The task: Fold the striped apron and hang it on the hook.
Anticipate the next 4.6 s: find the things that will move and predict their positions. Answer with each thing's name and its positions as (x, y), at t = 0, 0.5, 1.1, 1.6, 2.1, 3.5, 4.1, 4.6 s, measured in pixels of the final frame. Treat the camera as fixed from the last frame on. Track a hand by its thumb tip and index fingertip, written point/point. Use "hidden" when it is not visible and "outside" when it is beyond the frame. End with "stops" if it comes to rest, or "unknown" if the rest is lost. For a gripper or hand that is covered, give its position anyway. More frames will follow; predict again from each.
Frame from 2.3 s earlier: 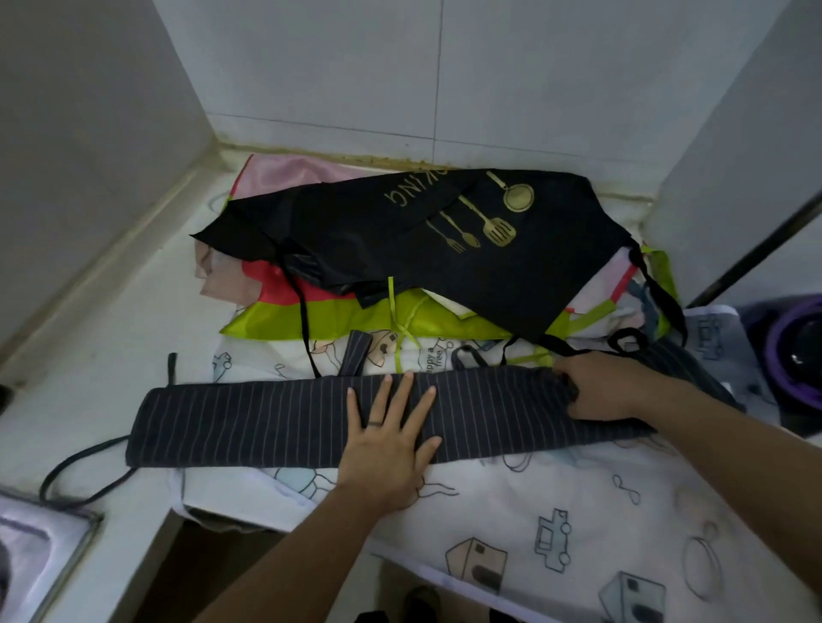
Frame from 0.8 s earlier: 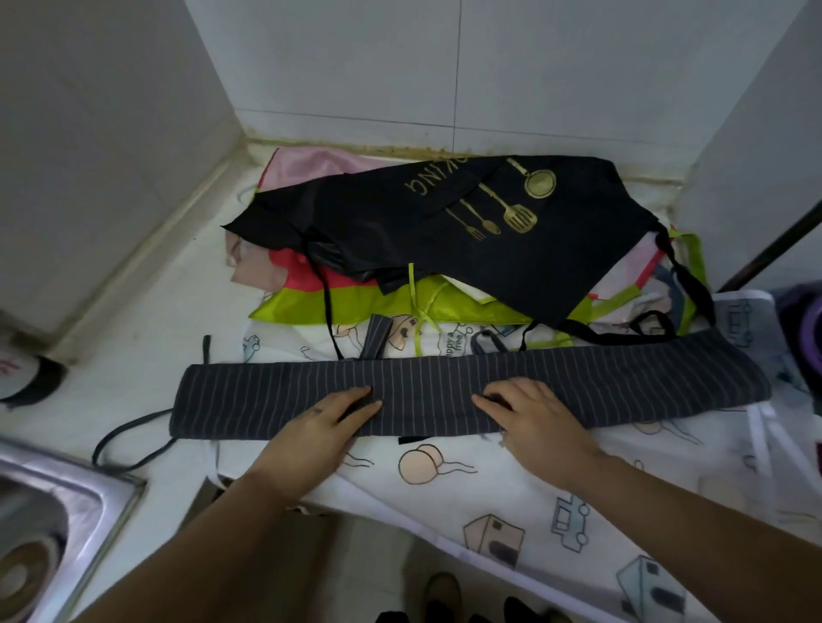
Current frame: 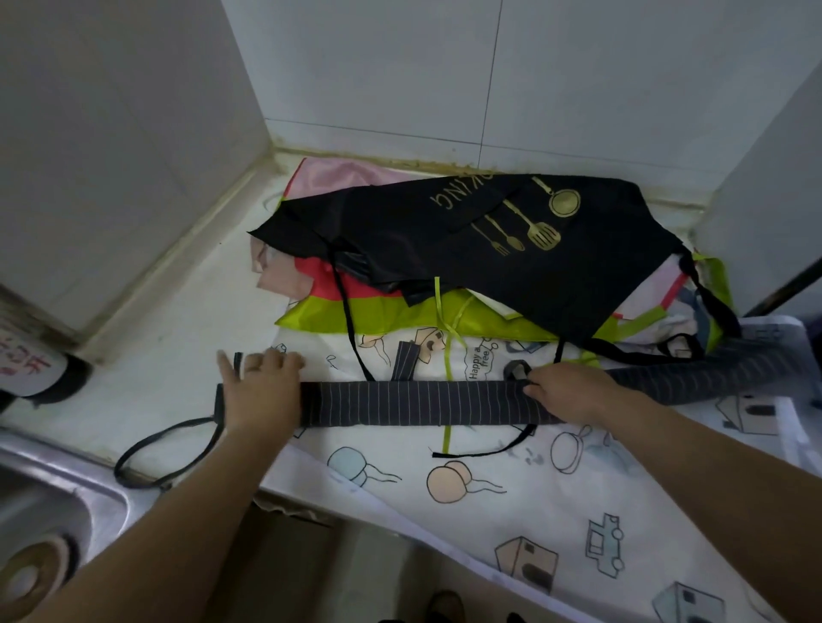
dark gray striped apron: (450, 402) (499, 402) (502, 401) (505, 401) (483, 400) (612, 32) (593, 47) (640, 44)
left hand: (279, 387)/(295, 355) (503, 433)/(487, 383) (514, 431)/(487, 374) (517, 431)/(488, 374) (467, 433)/(475, 388) outside outside outside
right hand: (521, 381)/(530, 385) (595, 419)/(601, 409) (709, 368)/(688, 358) (687, 386)/(680, 353) (529, 429)/(489, 385) (683, 137)/outside (654, 160)/outside (694, 89)/(668, 22)

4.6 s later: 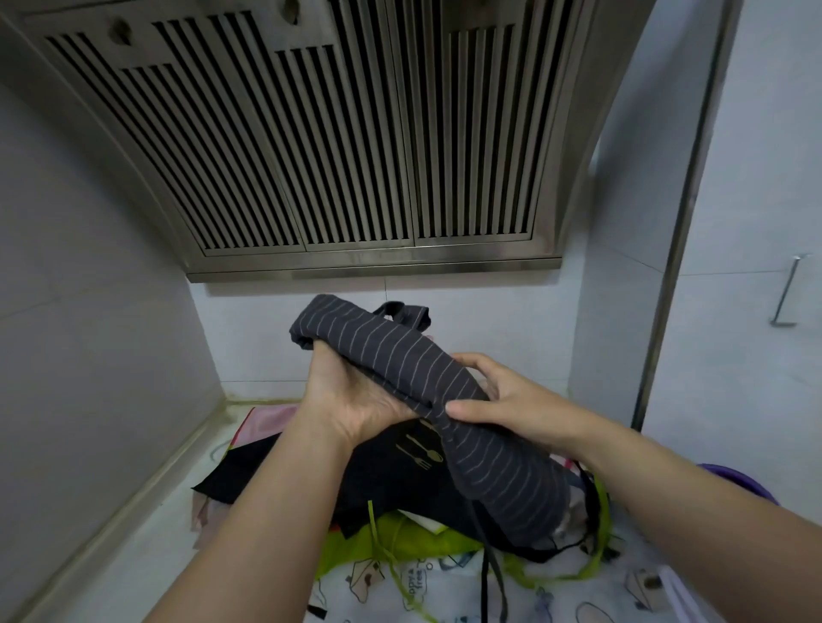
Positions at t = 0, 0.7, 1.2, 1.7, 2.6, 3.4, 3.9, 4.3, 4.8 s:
dark gray striped apron: (421, 379) (410, 402) (408, 429) (431, 426) (418, 419) (423, 401) (400, 367) (432, 409) (399, 366)
left hand: (342, 311)/(417, 332) (340, 330)/(388, 350) (375, 385)/(418, 406) unknown
right hand: (440, 406)/(436, 363) (439, 471)/(442, 428) (484, 385)/(481, 373) (454, 349)/(445, 331) (459, 363)/(453, 378) (424, 348)/(422, 359) (387, 385)/(382, 361) (409, 352)/(392, 351) (439, 326)/(412, 347)

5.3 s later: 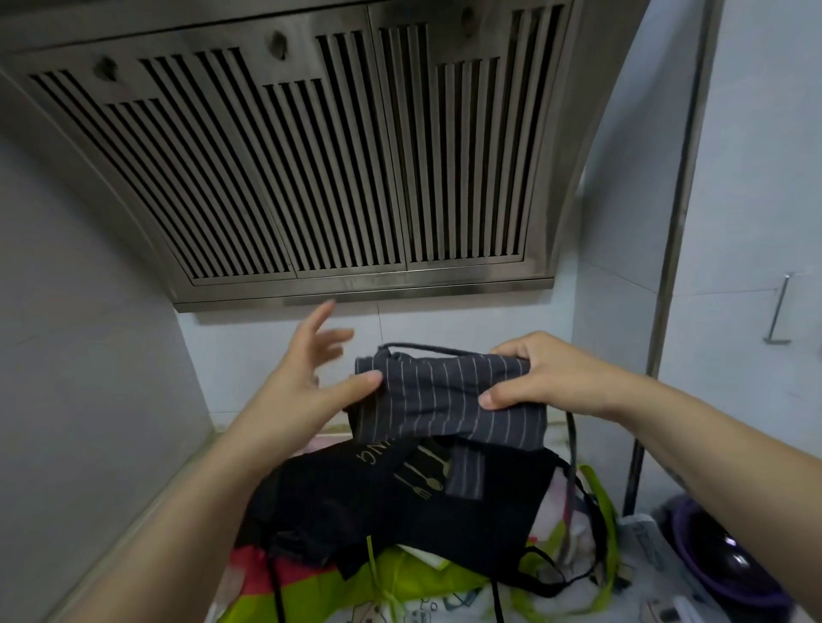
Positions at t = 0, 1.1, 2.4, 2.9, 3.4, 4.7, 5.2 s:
dark gray striped apron: (443, 401) (411, 389) (408, 373) (479, 445) (506, 416) (426, 377) (453, 395)
left hand: (386, 369)/(344, 294) (406, 374)/(428, 404) (399, 359)/(417, 374) (482, 447)/(469, 433) (481, 441)/(495, 394) (418, 376)/(416, 376) (454, 399)/(438, 384)
right hand: (473, 403)/(464, 387) (452, 389)/(445, 378) (462, 379)/(453, 410) (433, 361)/(470, 377) (496, 370)/(477, 368) (480, 402)/(483, 436) (473, 393)/(494, 403)

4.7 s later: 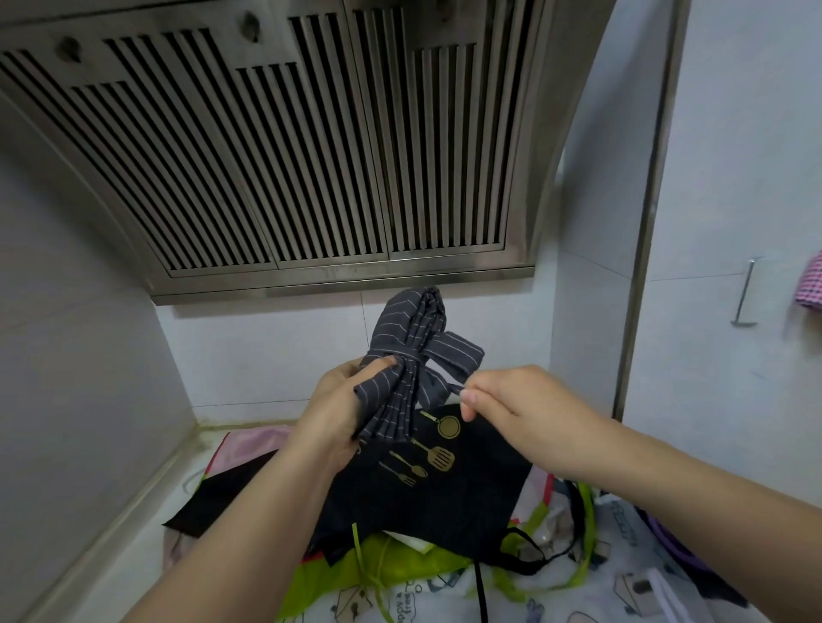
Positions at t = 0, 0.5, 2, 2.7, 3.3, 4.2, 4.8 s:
dark gray striped apron: (405, 362) (432, 379) (466, 391) (456, 378) (439, 397) (428, 400) (436, 409)
left hand: (397, 362)/(396, 363) (433, 384)/(418, 370) (451, 444)/(456, 391) (438, 441)/(446, 382) (417, 470)/(432, 422) (409, 456)/(415, 404) (414, 458)/(422, 421)
right hand: (456, 385)/(459, 419) (449, 376)/(470, 386) (468, 374)/(478, 362) (462, 353)/(460, 351) (467, 393)/(451, 394) (443, 378)/(434, 379) (446, 390)/(436, 391)

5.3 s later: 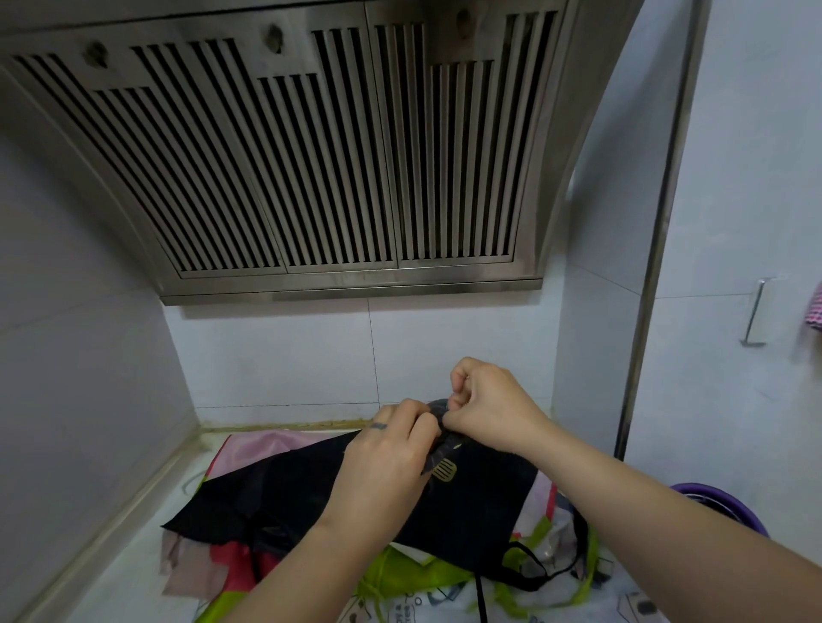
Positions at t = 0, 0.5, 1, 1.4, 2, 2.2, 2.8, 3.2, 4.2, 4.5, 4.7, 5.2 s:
dark gray striped apron: (441, 434) (445, 435) (446, 428) (449, 420) (455, 439) (478, 446) (455, 423) (452, 412) (438, 406) (439, 419) (439, 426) (434, 422)
left hand: (431, 466)/(426, 443) (441, 465)/(436, 430) (440, 452)/(435, 423) (443, 444)/(444, 413) (452, 414)/(455, 401) (466, 433)/(468, 407) (446, 444)/(450, 396) (432, 441)/(440, 394) (431, 434)/(439, 397) (425, 447)/(430, 412) (427, 450)/(431, 413) (433, 433)/(433, 404)
right hand: (450, 416)/(451, 397) (459, 430)/(445, 407) (460, 413)/(442, 398) (463, 406)/(444, 390) (439, 393)/(450, 404) (448, 371)/(461, 382) (455, 380)/(458, 386) (453, 375)/(467, 373) (456, 379)/(438, 363) (449, 397)/(456, 374) (450, 407)/(440, 390) (443, 395)/(439, 399)

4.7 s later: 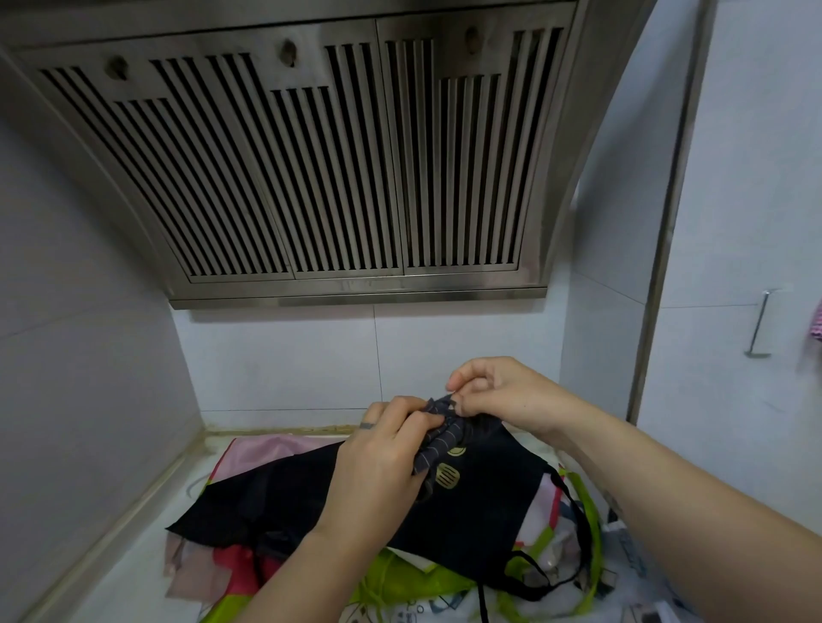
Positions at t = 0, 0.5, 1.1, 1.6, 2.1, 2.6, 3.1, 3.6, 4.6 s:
dark gray striped apron: (444, 432) (439, 427) (436, 403) (414, 400) (426, 387) (427, 375) (426, 369) (473, 330) outside
left hand: (432, 456)/(436, 419) (438, 439)/(438, 410) (415, 410)/(407, 391) (378, 393)/(398, 392) (410, 391)/(432, 385) (409, 382)/(431, 380) (409, 370)/(423, 361) (452, 360)/(478, 351) outside
right hand: (455, 413)/(445, 396) (448, 402)/(444, 405) (502, 351)/(506, 325) (467, 407)/(468, 405) (467, 372)/(474, 377) (442, 408)/(459, 366) (455, 398)/(443, 380) (516, 294)/(518, 285) outside

